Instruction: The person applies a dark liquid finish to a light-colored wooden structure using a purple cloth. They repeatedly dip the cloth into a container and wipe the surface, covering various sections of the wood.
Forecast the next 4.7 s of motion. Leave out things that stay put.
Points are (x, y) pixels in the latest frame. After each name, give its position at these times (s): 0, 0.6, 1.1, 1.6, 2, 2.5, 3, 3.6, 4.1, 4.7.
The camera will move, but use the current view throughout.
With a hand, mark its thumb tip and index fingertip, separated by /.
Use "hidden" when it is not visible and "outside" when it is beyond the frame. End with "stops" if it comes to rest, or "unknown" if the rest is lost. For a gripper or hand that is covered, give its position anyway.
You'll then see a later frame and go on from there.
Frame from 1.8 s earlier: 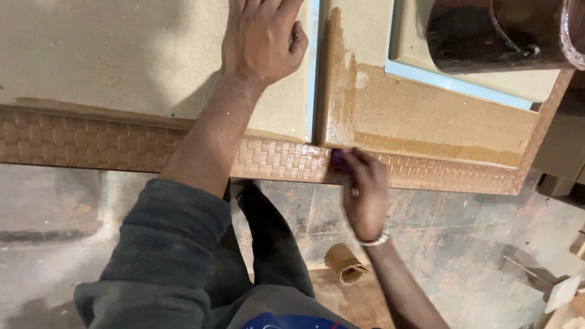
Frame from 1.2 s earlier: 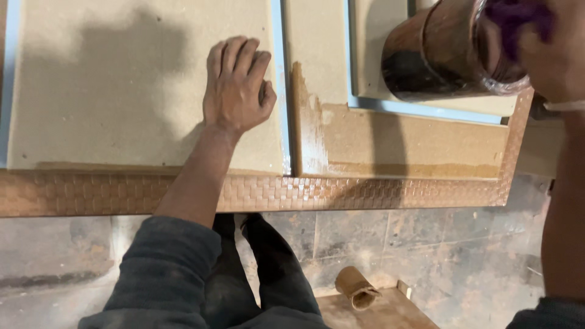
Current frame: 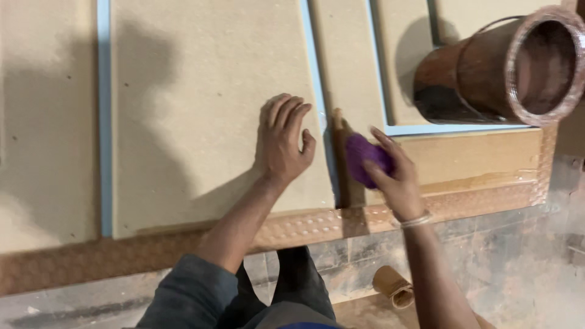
purple cloth: (367, 160) (326, 95) (348, 178) (331, 35) (336, 102) (323, 12) (504, 163) (532, 159) (552, 229) outside
left hand: (303, 129)/(305, 105) (295, 81)/(295, 55) (304, 74)/(304, 46) (303, 74)/(298, 41) (295, 56)/(288, 28) (291, 61)/(287, 30) (293, 43)/(297, 15) (296, 26)/outside (293, 31)/(299, 2) outside
right hand: (371, 162)/(377, 133) (324, 94)/(323, 74) (345, 182)/(346, 163) (325, 37)/(333, 34) (331, 105)/(335, 90) (321, 19)/outside (532, 149)/(514, 136) (542, 160)/(537, 131) (568, 238)/(552, 221) outside

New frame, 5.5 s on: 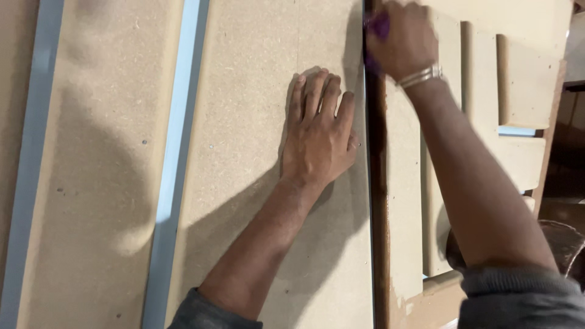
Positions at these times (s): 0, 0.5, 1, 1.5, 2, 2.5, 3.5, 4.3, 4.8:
purple cloth: (377, 32) (383, 17) outside outside outside (377, 217) outside outside outside
left hand: (349, 133)/(343, 97) (353, 138)/(349, 99) (348, 127)/(351, 97) (353, 130)/(366, 101) (348, 126)/(363, 96) (343, 126)/(355, 97) (354, 243)/(364, 220) (344, 252)/(355, 228) (339, 264)/(356, 236)

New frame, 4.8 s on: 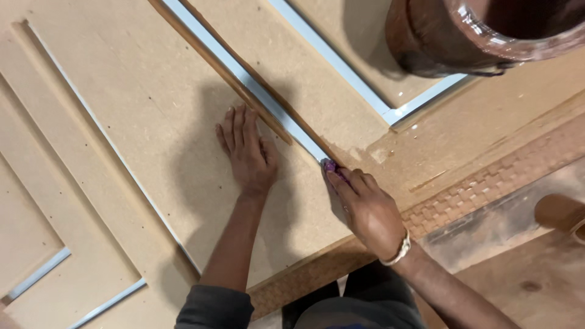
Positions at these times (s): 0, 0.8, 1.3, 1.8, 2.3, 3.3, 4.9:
purple cloth: (333, 169) (340, 170) (379, 211) (378, 209) (434, 238) (295, 148) (182, 10)
left hand: (261, 139)/(252, 110) (256, 143)/(247, 112) (253, 147)/(247, 115) (252, 151)/(248, 117) (257, 143)/(253, 112) (188, 85)/(167, 58) (173, 47)/(138, 24)
right hand: (340, 193)/(331, 170) (338, 181)/(332, 165) (371, 228)/(374, 201) (370, 217)/(372, 203) (438, 250)/(425, 218) (300, 165)/(289, 144) (182, 9)/outside

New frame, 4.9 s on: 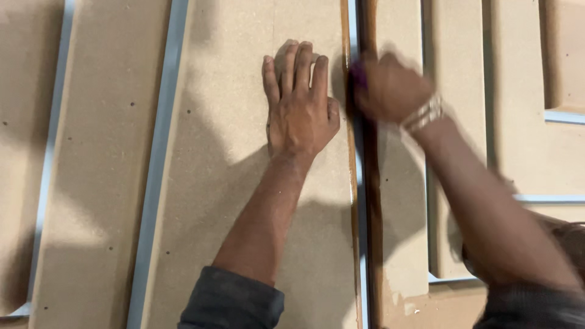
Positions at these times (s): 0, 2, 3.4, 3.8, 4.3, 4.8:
purple cloth: (358, 78) outside outside outside outside outside
left hand: (328, 102)/(317, 58) (331, 184)/(342, 157) (328, 138)/(317, 96) (327, 136)/(323, 99) (361, 268)/(369, 240) (365, 271)/(371, 243)
right hand: (363, 80)/(371, 62) outside outside outside outside outside

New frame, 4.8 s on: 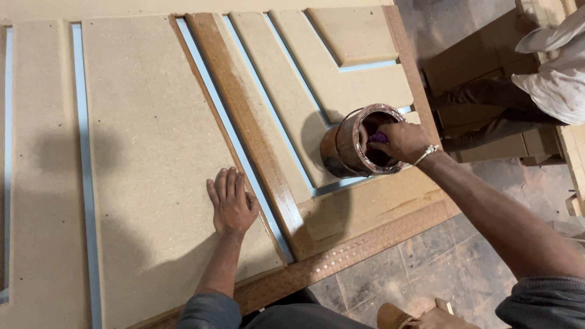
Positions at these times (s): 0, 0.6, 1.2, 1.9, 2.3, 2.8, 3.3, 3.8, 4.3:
purple cloth: (378, 139) (375, 151) (376, 140) (388, 150) (395, 156) (320, 170) outside (162, 0) hidden
left hand: (246, 195)/(240, 173) (245, 194)/(240, 172) (247, 192)/(239, 171) (247, 190)/(240, 170) (243, 191)/(237, 171) (191, 108)/(182, 86) (176, 78)/(162, 60) (174, 82)/(158, 63) (179, 87)/(165, 70)
right hand: (372, 145)/(382, 139) (371, 141)/(365, 133) (372, 148)/(368, 133) (367, 161)/(365, 154) (396, 151)/(393, 144) (330, 171)/(318, 151) (171, 5)/outside (168, 6)/(170, 1) unknown

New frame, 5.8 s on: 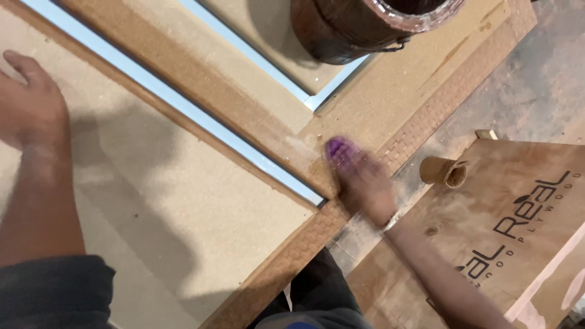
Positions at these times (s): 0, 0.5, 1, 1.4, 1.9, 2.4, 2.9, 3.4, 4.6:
purple cloth: (342, 155) (307, 169) outside (366, 149) outside outside outside outside outside
brown-stained metal can: (370, 26) (370, 26) (370, 26) (370, 26) (370, 26) outside outside (258, 39) (205, 106)
left hand: (19, 64)/(8, 69) (16, 75)/(3, 75) (124, 120)/(92, 91) (204, 109)/(175, 96) (192, 82)/(165, 72) outside (334, 9)/outside (250, 72)/(189, 40) (149, 155)/(84, 153)
right hand: (357, 174)/(344, 149) (313, 188)/(301, 171) (504, 7)/outside (367, 164)/(366, 143) outside outside outside outside outside

